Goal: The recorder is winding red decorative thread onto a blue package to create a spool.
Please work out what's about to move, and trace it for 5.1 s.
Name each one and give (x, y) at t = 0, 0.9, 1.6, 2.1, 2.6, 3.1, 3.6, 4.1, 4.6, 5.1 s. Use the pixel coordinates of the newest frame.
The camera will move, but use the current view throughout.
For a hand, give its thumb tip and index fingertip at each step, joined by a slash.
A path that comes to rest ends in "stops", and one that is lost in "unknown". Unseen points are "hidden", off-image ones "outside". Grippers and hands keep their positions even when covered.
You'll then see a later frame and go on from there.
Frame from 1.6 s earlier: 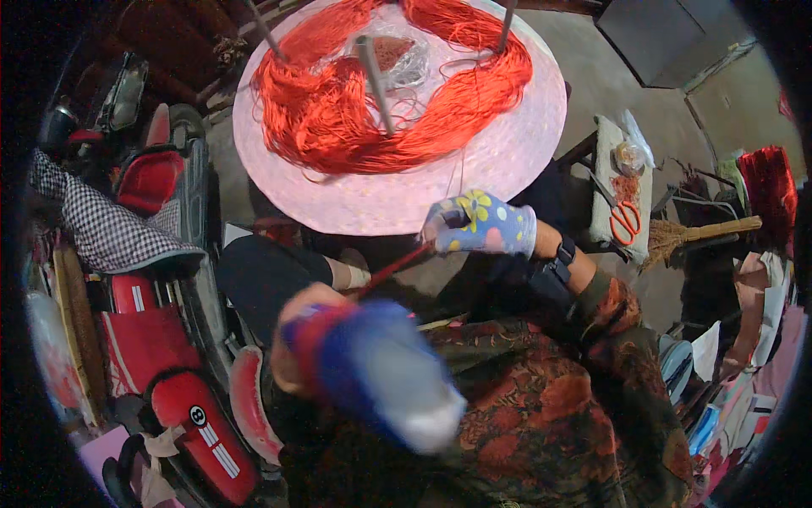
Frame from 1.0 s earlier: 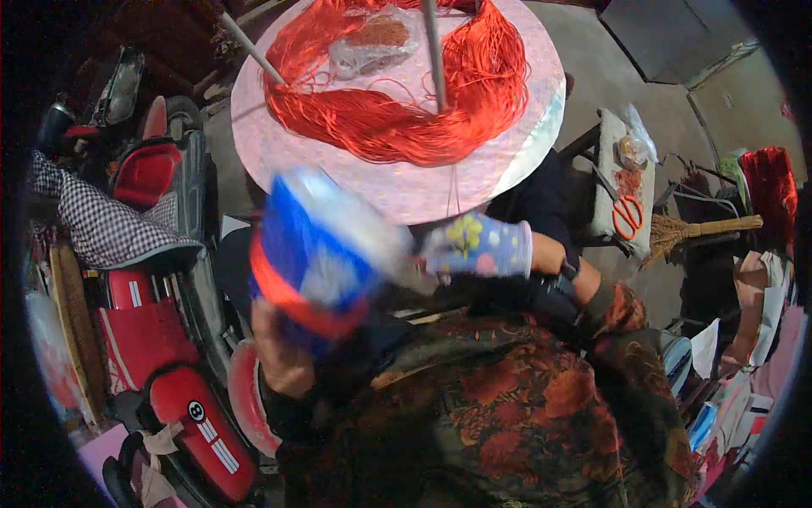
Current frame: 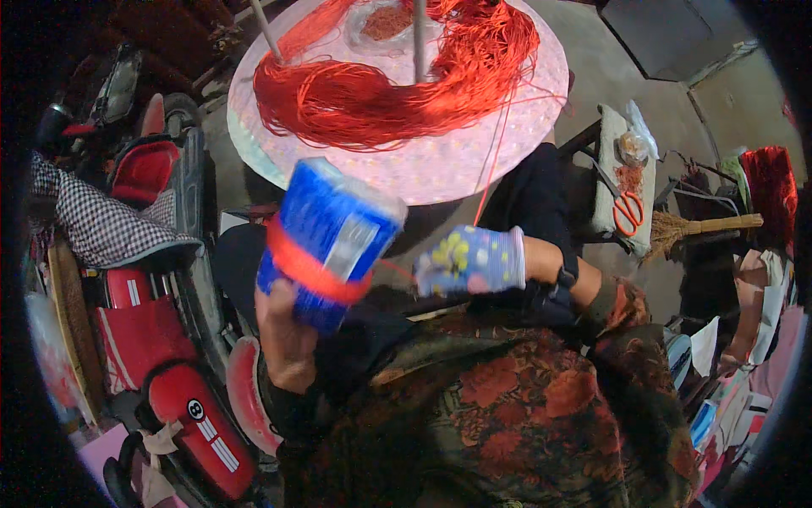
blue package wound with red thread: (329, 244) (383, 339) (290, 243) (320, 301) (365, 293) (409, 307) (384, 279) (387, 280) (387, 290) (358, 234)
skein of red thread: (387, 110) (403, 113) (389, 124) (398, 123) (394, 126) (405, 113) (398, 111) (397, 106) (404, 114) (402, 116)
left hand: (302, 279)/(301, 246) (344, 310)/(365, 267) (241, 279)/(268, 234) (336, 291)/(341, 248) (313, 316)/(321, 251) (383, 322)/(379, 286) (370, 302)/(354, 261) (382, 297)/(365, 261) (393, 301)/(377, 265) (340, 259)/(320, 228)
right hand: (431, 292)/(421, 286) (428, 231)/(425, 227) (442, 236)/(439, 237) (433, 239)/(431, 237) (433, 234)/(423, 234) (416, 256)/(415, 240) (445, 268)/(434, 259) (441, 291)/(436, 276) (438, 299)/(437, 282) (439, 292)/(436, 283)

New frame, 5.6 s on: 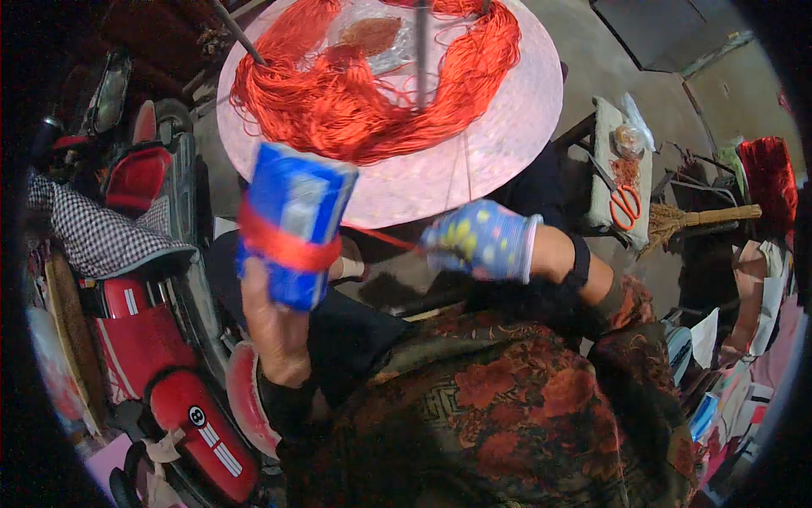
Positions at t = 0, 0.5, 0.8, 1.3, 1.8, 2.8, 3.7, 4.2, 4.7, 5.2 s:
blue package wound with red thread: (294, 226) (302, 257) (415, 320) (360, 256) (383, 261) (351, 231) (410, 315) (421, 312) (363, 243) (305, 228)
skein of red thread: (374, 127) (386, 117) (387, 130) (391, 115) (381, 107) (392, 114) (374, 119) (392, 118) (383, 140) (383, 106)
round pink turntable with pegs: (390, 91) (388, 87) (391, 86) (394, 78) (390, 74) (391, 74) (391, 85) (395, 87) (390, 85) (387, 76)
left hand: (258, 260)/(275, 232) (253, 295)/(269, 246) (385, 328)/(386, 293) (337, 283)/(320, 248) (377, 289)/(353, 256) (341, 266)/(318, 238) (367, 309)/(373, 263) (387, 318)/(384, 279) (342, 269)/(328, 244) (278, 261)/(273, 231)
right hand: (432, 261)/(430, 253) (427, 263)/(419, 260) (430, 278)/(423, 263) (452, 301)/(444, 295) (448, 293)/(443, 283) (432, 284)/(433, 273) (427, 226)/(425, 220) (436, 271)/(428, 251) (448, 295)/(444, 282) (445, 296)/(432, 288)

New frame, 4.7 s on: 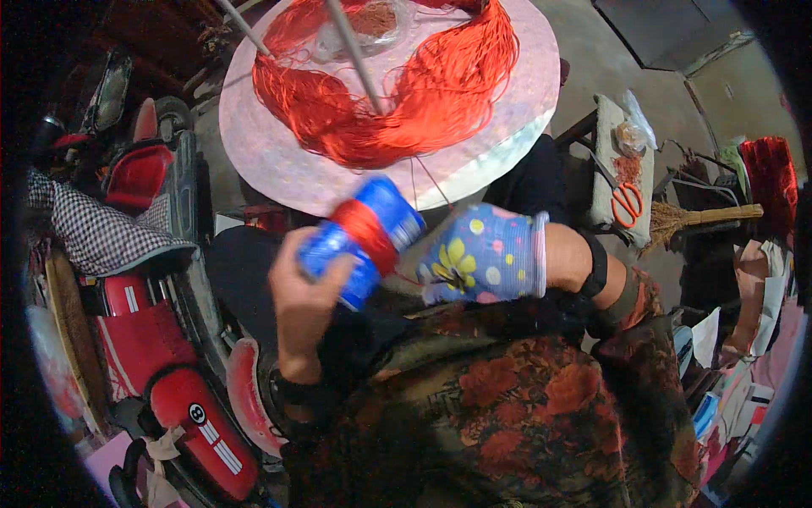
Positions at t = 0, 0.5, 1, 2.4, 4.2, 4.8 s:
blue package wound with red thread: (363, 239) (304, 224) (298, 228) (414, 316) (327, 246) (321, 310)
skein of red thread: (383, 136) (383, 103) (382, 109) (383, 121) (376, 106) (392, 101)
left hand: (341, 265)/(328, 240) (278, 257)/(273, 228) (276, 268)/(285, 245) (375, 333)/(374, 284) (297, 282)/(313, 247) (314, 298)/(281, 316)
right hand: (448, 292)/(444, 279) (445, 293)/(432, 284) (436, 284)/(428, 279) (432, 253)/(432, 238) (428, 259)/(426, 258) (438, 262)/(431, 262)

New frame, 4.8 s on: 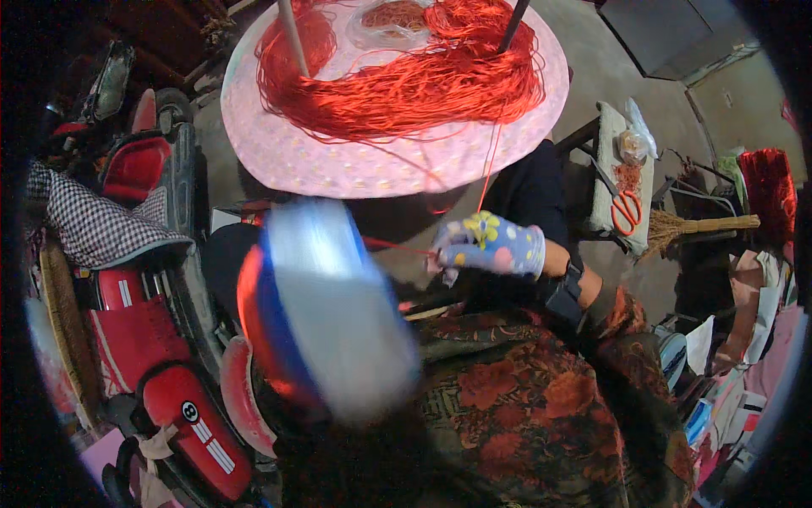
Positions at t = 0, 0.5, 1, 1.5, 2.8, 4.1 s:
blue package wound with red thread: (324, 311) (387, 335) (409, 328) (409, 296) (399, 289) (423, 310)
skein of red thread: (400, 100) (397, 112) (387, 117) (380, 127) (388, 112) (400, 106)
round pink turntable with pegs: (396, 70) (395, 74) (398, 78) (399, 91) (389, 90) (397, 74)
left hand: (316, 299)/(282, 317) (349, 332)/(360, 272) (363, 343)/(383, 290) (384, 298)/(376, 266) (377, 291)/(366, 263) (395, 312)/(387, 274)
right hand: (440, 265)/(434, 265) (433, 235)/(427, 232) (442, 228)/(438, 217) (447, 261)/(435, 252) (437, 279)/(430, 267) (436, 279)/(432, 263)

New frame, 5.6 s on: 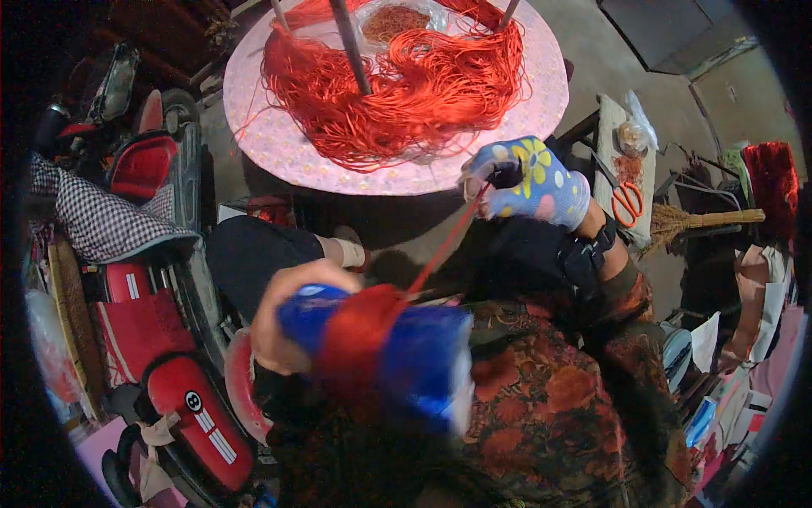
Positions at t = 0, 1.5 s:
blue package wound with red thread: (378, 352) (407, 302)
left hand: (319, 327)/(347, 280) (370, 310)/(385, 269)
right hand: (470, 214)/(465, 195) (421, 233)/(416, 220)

